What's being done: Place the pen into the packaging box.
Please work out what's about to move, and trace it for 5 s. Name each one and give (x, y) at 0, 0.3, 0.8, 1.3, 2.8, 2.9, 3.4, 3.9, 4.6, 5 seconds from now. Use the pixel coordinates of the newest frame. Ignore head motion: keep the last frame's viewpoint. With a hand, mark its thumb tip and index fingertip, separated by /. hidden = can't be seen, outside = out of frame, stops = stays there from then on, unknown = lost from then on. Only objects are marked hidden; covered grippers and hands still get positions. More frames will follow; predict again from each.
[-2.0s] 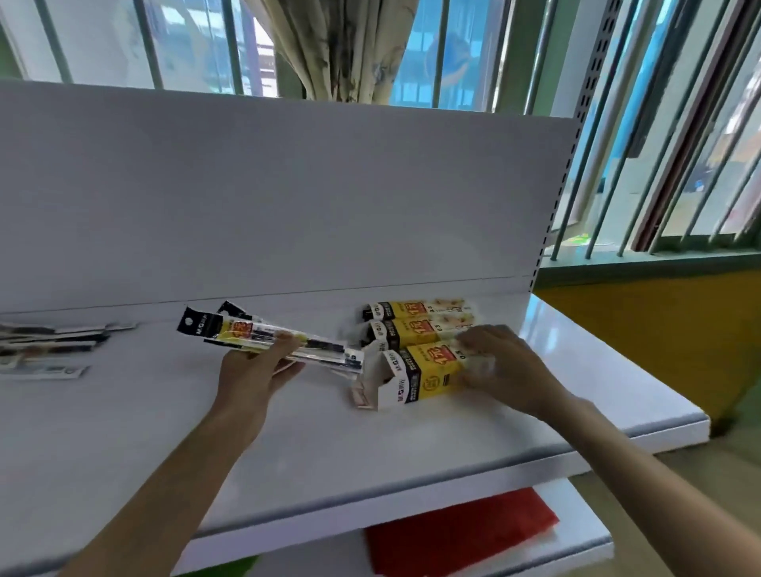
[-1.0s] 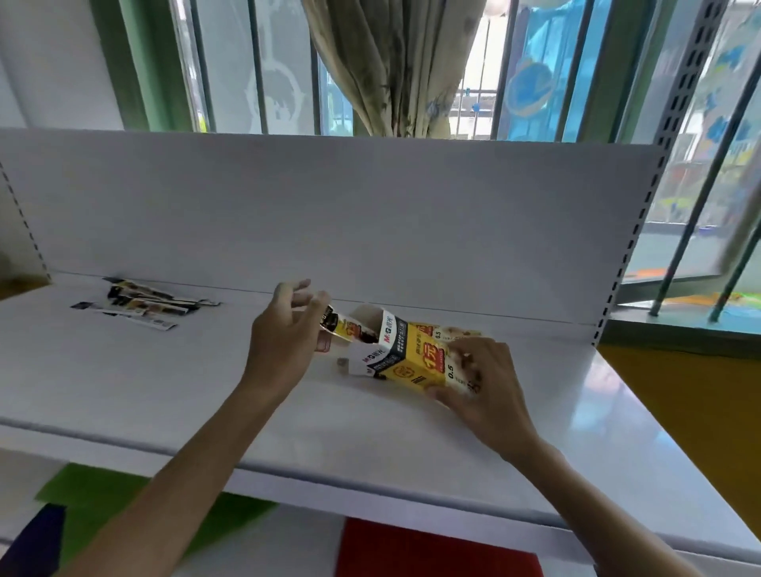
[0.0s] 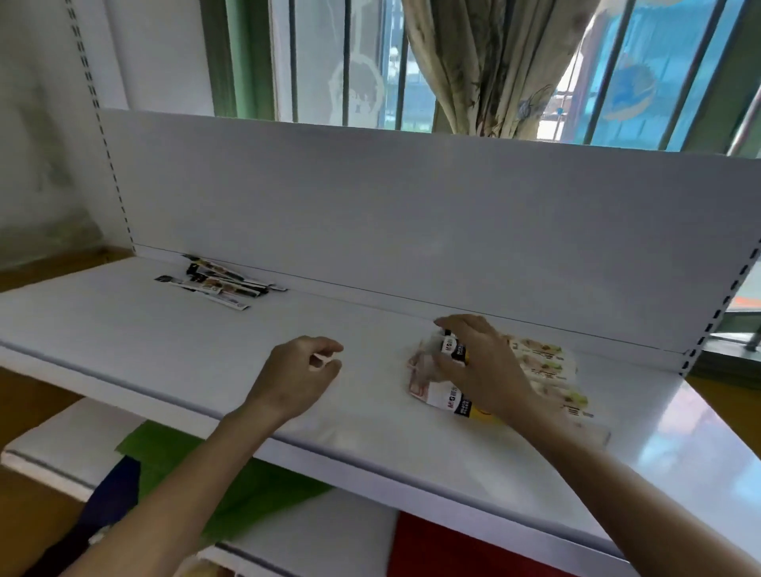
bunch of packaged pen refills: hidden hidden hidden (186, 279) (145, 285) (152, 289) (204, 301) (358, 346) (436, 332) (380, 329)
left hand: (337, 355)/(342, 339) (167, 331)/(178, 312) (74, 307)/(88, 295) (118, 291)/(127, 285) (132, 262)/(139, 267) (139, 266)/(145, 272) (189, 282)/(197, 281) (340, 329)/(343, 334) (435, 330)/(439, 331) (389, 326)/(385, 319)
right hand: (434, 345)/(433, 312) (276, 310)/(278, 281) (191, 310)/(198, 298) (200, 285)/(210, 282) (211, 285)/(214, 293) (196, 278)/(196, 286) (204, 285)/(215, 285) (482, 461)/(491, 451) (625, 467)/(641, 458) (553, 405)/(574, 386)

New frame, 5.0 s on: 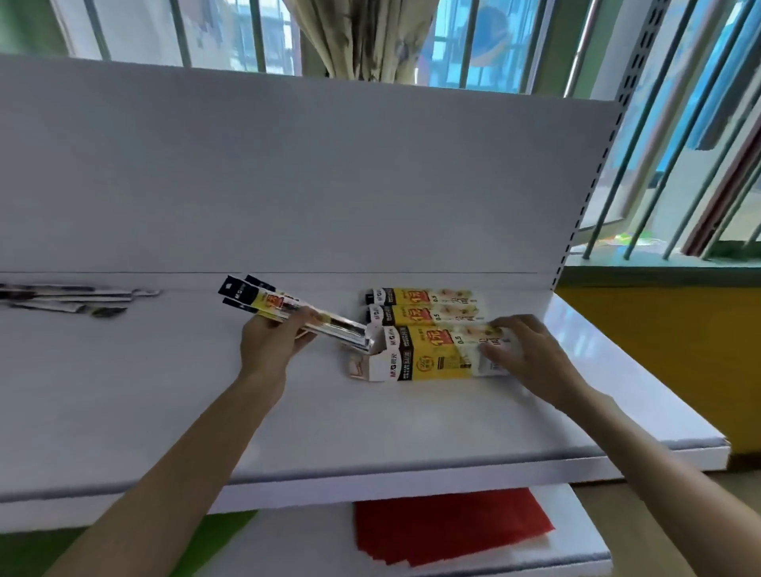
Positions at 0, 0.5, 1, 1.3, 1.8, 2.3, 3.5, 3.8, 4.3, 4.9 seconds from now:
bunch of packaged pen refills: (297, 315) (303, 342) (307, 348) (313, 357) (336, 355) (350, 357) hidden hidden hidden hidden
bunch of packaged pen refills: hidden hidden hidden hidden hidden hidden hidden hidden (15, 296) outside
yellow and white pen box: (438, 353) (452, 353) (455, 356) (454, 356) (454, 357) (456, 357) (352, 363) stops
left hand: (310, 312)/(303, 305) (321, 337)/(319, 336) (331, 342)/(327, 342) (336, 352)/(330, 351) (312, 337)/(318, 347) (347, 343)/(340, 336) outside outside outside outside
right hand: (480, 347)/(491, 325) (485, 353)/(491, 328) (487, 353)/(491, 328) (487, 353)/(491, 328) (486, 354)/(491, 328) (486, 354)/(491, 328) (42, 368)/(36, 341) outside (44, 312)/(58, 303) outside

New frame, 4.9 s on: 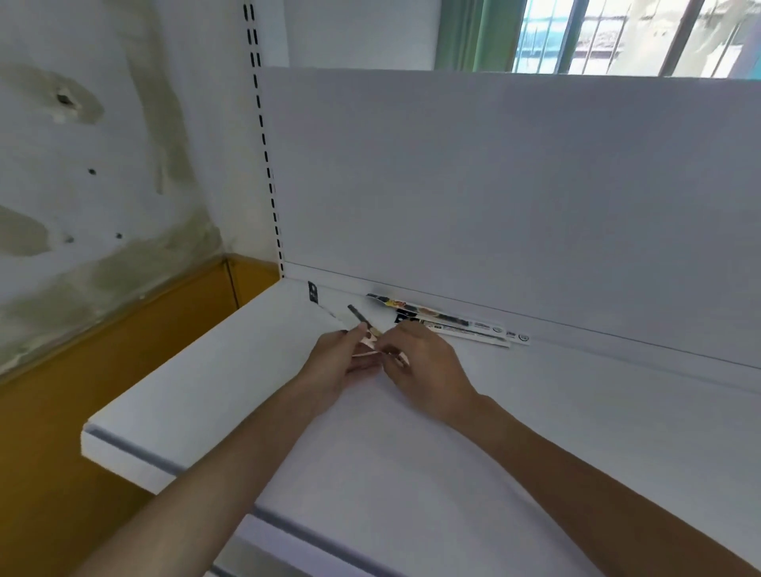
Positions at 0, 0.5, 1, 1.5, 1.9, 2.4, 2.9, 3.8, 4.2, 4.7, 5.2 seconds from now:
bunch of packaged pen refills: (357, 328) (328, 324) (340, 319) (308, 320) (314, 318) (334, 302) (345, 312) (541, 354) outside outside outside
left hand: (365, 326)/(380, 337) (330, 331)/(341, 326) (321, 326)/(330, 330) (312, 322)/(326, 327) (323, 311)/(331, 324) (336, 296)/(346, 301) (338, 298)/(352, 314) (566, 359)/(592, 357) outside outside outside
right hand: (381, 358)/(377, 351) (388, 346)/(381, 330) (359, 316)/(371, 303) (420, 307)/(419, 300) (382, 303)/(378, 298) (434, 327)/(430, 320) (377, 312)/(379, 305) (590, 412)/(575, 414) outside outside outside

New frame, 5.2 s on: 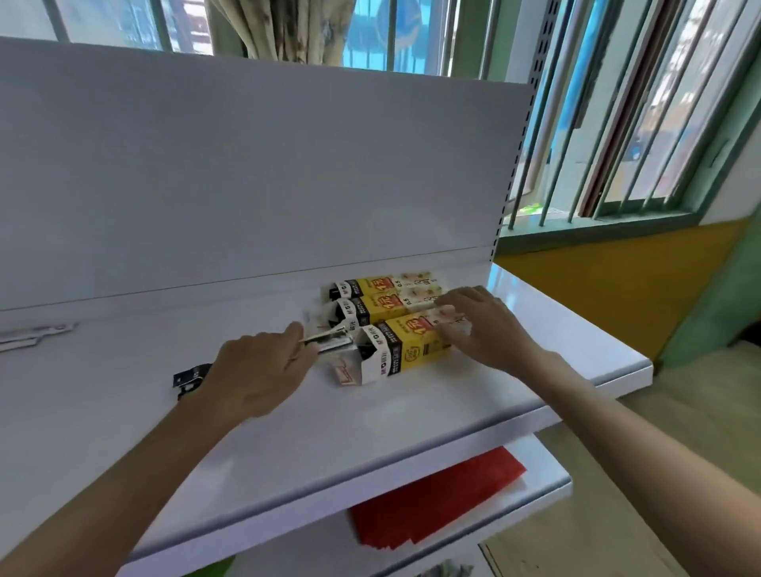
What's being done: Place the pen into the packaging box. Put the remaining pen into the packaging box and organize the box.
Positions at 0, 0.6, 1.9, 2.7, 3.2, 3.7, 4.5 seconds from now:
bunch of packaged pen refills: (271, 358) (308, 368) (356, 351) hidden hidden hidden hidden
small bunch of packaged pen refills: (26, 338) (26, 338) (26, 338) (26, 338) (26, 338) outside outside
left hand: (319, 337)/(296, 344) (349, 344)/(335, 341) (348, 343)/(350, 337) (85, 402)/(96, 384) outside outside outside
right hand: (430, 325)/(436, 302) (437, 328)/(435, 317) (434, 326)/(438, 316) (242, 272)/(227, 250) outside outside outside

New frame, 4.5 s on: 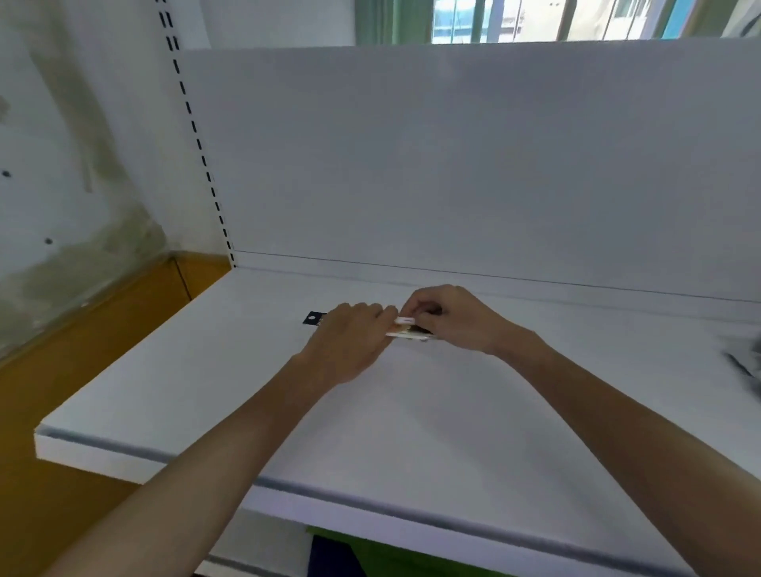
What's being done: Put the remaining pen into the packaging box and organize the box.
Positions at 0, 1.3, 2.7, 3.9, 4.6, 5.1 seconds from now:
small bunch of packaged pen refills: (371, 325) (759, 413) outside hidden hidden hidden
left hand: (387, 335)/(379, 327) outside outside outside outside outside
right hand: (413, 313)/(403, 321) outside outside outside outside outside

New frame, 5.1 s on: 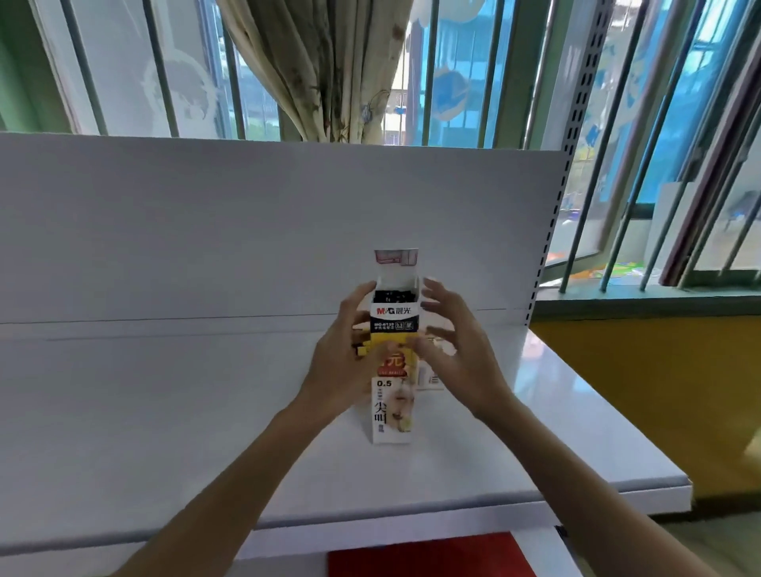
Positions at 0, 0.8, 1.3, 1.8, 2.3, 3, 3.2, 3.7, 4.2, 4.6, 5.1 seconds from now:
yellow and white pen box: (394, 369) (405, 363) (408, 367) (401, 370) (405, 396) (399, 399) stops
yellow and white pen box: (422, 368) (422, 368) (422, 368) (422, 368) (422, 368) (389, 341) (360, 292) (313, 414) (306, 421) (321, 390) (315, 373)
left hand: (399, 335)/(382, 283) (399, 316)/(381, 279) (400, 318)/(393, 284) (340, 348)/(325, 362) (332, 371)/(324, 386) (319, 343)/(310, 337) (306, 290)/(269, 283) (361, 361)/(308, 298) (370, 374)/(338, 304) (373, 368)/(349, 304) (368, 370)/(344, 303)
right hand: (400, 331)/(416, 282) (402, 284)/(392, 276) (408, 295)/(395, 295) (422, 402)/(422, 347) (465, 366)/(458, 350) (408, 353)/(416, 317) (389, 326)/(408, 292) (350, 436)/(378, 402) (368, 320)/(368, 281) (364, 311)/(357, 308) (367, 275)/(351, 267)

